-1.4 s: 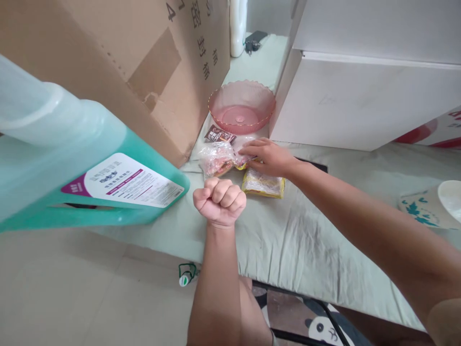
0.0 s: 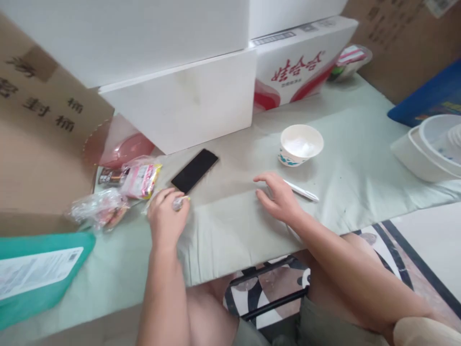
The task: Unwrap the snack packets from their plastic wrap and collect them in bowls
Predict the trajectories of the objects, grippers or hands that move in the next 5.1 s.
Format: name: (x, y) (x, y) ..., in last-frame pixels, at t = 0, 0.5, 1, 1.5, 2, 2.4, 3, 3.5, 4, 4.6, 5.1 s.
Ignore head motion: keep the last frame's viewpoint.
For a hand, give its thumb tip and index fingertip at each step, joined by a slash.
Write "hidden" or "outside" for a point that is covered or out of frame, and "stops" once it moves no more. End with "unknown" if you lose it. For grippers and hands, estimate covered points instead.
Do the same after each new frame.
yellow snack packets: (175, 203) (175, 203) (175, 203) (183, 212) (241, 195) (243, 193) (232, 184) (240, 184) (228, 180) (251, 195) (249, 204)
clear plastic wrap: (160, 210) (160, 210) (160, 210) (182, 212) (240, 196) (241, 194) (229, 186) (239, 186) (226, 183) (253, 201) (251, 206)
white utility knife: (300, 191) (300, 191) (300, 191) (289, 191) (269, 193) (262, 191) (263, 189) (253, 191) (244, 194) (285, 179) (282, 179)
left hand: (184, 199)/(184, 198) (275, 164)/(277, 152) (249, 168)/(250, 154) (193, 212)/(176, 201) (253, 210)/(237, 187) (253, 210)/(234, 180) (236, 193)/(214, 180) (244, 193)/(233, 183) (231, 189)/(217, 180) (252, 205)/(240, 194) (245, 206)/(241, 198)
right hand: (258, 190)/(252, 184) (297, 161)/(293, 158) (301, 156)/(297, 156) (284, 193)/(287, 189) (252, 197)/(257, 194) (249, 201)/(252, 186) (258, 184)/(256, 182) (255, 193)/(259, 189) (247, 198)/(254, 196) (286, 181)/(285, 179) (265, 213)/(251, 200)

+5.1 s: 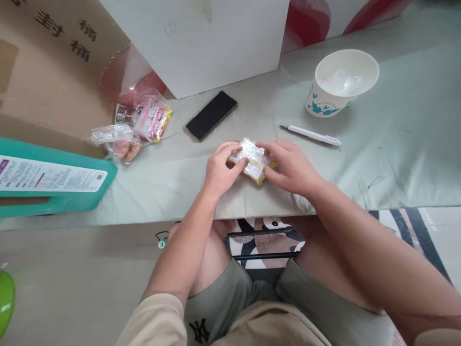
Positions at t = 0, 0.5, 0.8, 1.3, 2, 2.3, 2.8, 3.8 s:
clear plastic wrap: (251, 159) (245, 152) (244, 154) (242, 157) (246, 158) (241, 159) (242, 184) (260, 185)
left hand: (245, 159)/(242, 150) (210, 149)/(207, 150) (208, 146)/(205, 143) (204, 141)/(201, 142) (210, 149)/(209, 148) (200, 153)/(202, 153) (214, 197)/(214, 206) (220, 137)/(195, 158)
right hand: (265, 169)/(252, 153) (298, 150)/(290, 153) (287, 149)/(282, 139) (282, 154)/(282, 142) (307, 144)/(297, 148) (306, 158)/(297, 165) (286, 182)/(271, 189) (349, 102)/(351, 133)

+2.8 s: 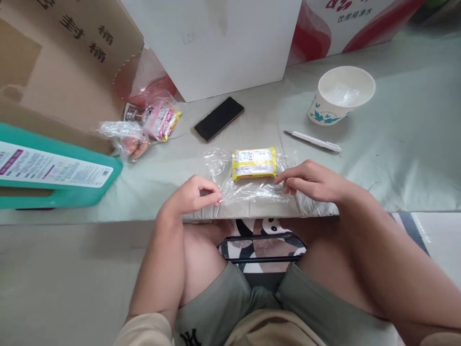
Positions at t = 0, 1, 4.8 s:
pink translucent bowl: (144, 83) (144, 83) outside
left hand: (221, 195)/(220, 204) (232, 136)/(208, 155) (249, 63)/(230, 72)
right hand: (291, 182)/(276, 189) (350, 110)/(352, 138) (335, 101)/(326, 96)

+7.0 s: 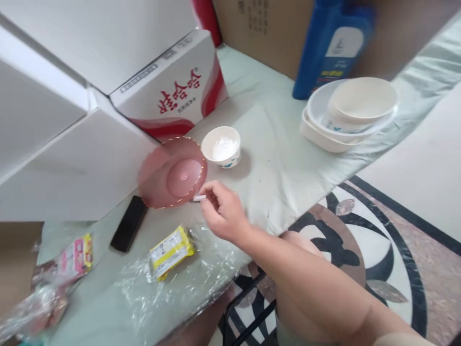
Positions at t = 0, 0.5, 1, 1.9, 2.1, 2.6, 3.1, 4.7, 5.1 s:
yellow snack packets: (171, 253) (171, 253) (171, 253) (171, 253) (171, 253) (170, 261) hidden (174, 192) (174, 192)
clear plastic wrap: (176, 283) (176, 283) (176, 283) (176, 283) (186, 288) (187, 286) (184, 281) (172, 244) (175, 246)
white paper bowl with teal print: (362, 102) (409, 34) (370, 88) hidden hidden hidden hidden hidden hidden
right hand: (204, 201)/(201, 198) (225, 188)/(223, 184) (221, 189)/(222, 190) (180, 286)/(183, 288) (177, 275)/(178, 272) (181, 271)/(162, 251) unknown

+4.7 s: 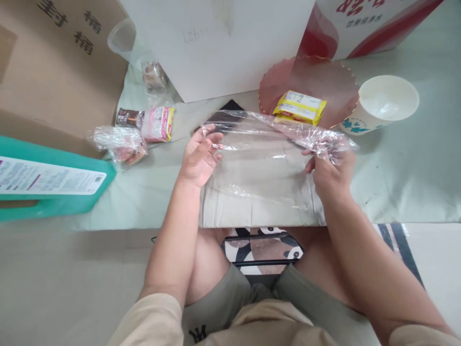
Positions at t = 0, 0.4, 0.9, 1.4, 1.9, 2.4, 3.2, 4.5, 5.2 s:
clear plastic wrap: (267, 159) (270, 162) (271, 170) (258, 174) (266, 195) (265, 176) (274, 182) (265, 169) (267, 164)
left hand: (219, 137)/(216, 134) (220, 141)/(216, 146) (209, 135)/(216, 149) (221, 171)/(229, 146) (228, 167)/(237, 139) (270, 165)/(266, 160) (251, 151)/(253, 162) (266, 167)/(262, 161) (250, 163)/(250, 150)
right hand: (312, 144)/(314, 146) (319, 145)/(322, 146) (333, 154)/(343, 160) (361, 161)/(360, 154) (268, 200)/(268, 202) (272, 169)/(264, 168) (300, 167)/(297, 169) (281, 169)/(274, 157) (277, 168)/(281, 164)

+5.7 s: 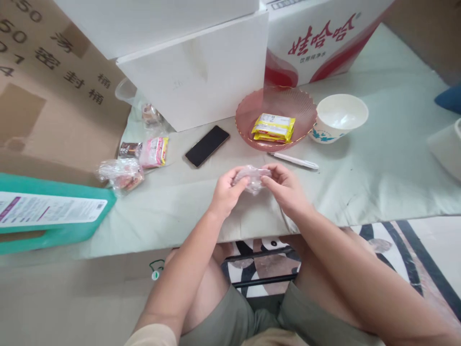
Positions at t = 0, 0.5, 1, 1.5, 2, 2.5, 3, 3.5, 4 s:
plastic-wrapped pink snack packets: (154, 152) (154, 152) (154, 152) (154, 152) (154, 152) (161, 155) (225, 183) (246, 184) (244, 179)
left hand: (250, 178)/(250, 172) (338, 106)/(352, 105) (335, 126)/(342, 127) (220, 156)/(197, 169) (163, 173)/(157, 184) (154, 176)/(147, 190) (203, 177)/(215, 172) (248, 199)/(247, 172) (243, 182)/(241, 173)
right hand: (259, 179)/(262, 174) (276, 167)/(273, 165) (283, 162)/(281, 163) (266, 180)/(275, 184) (157, 162)/(164, 147) (152, 169)/(151, 152) (221, 189)/(227, 187) (257, 177)/(260, 158) (255, 182)/(245, 180)

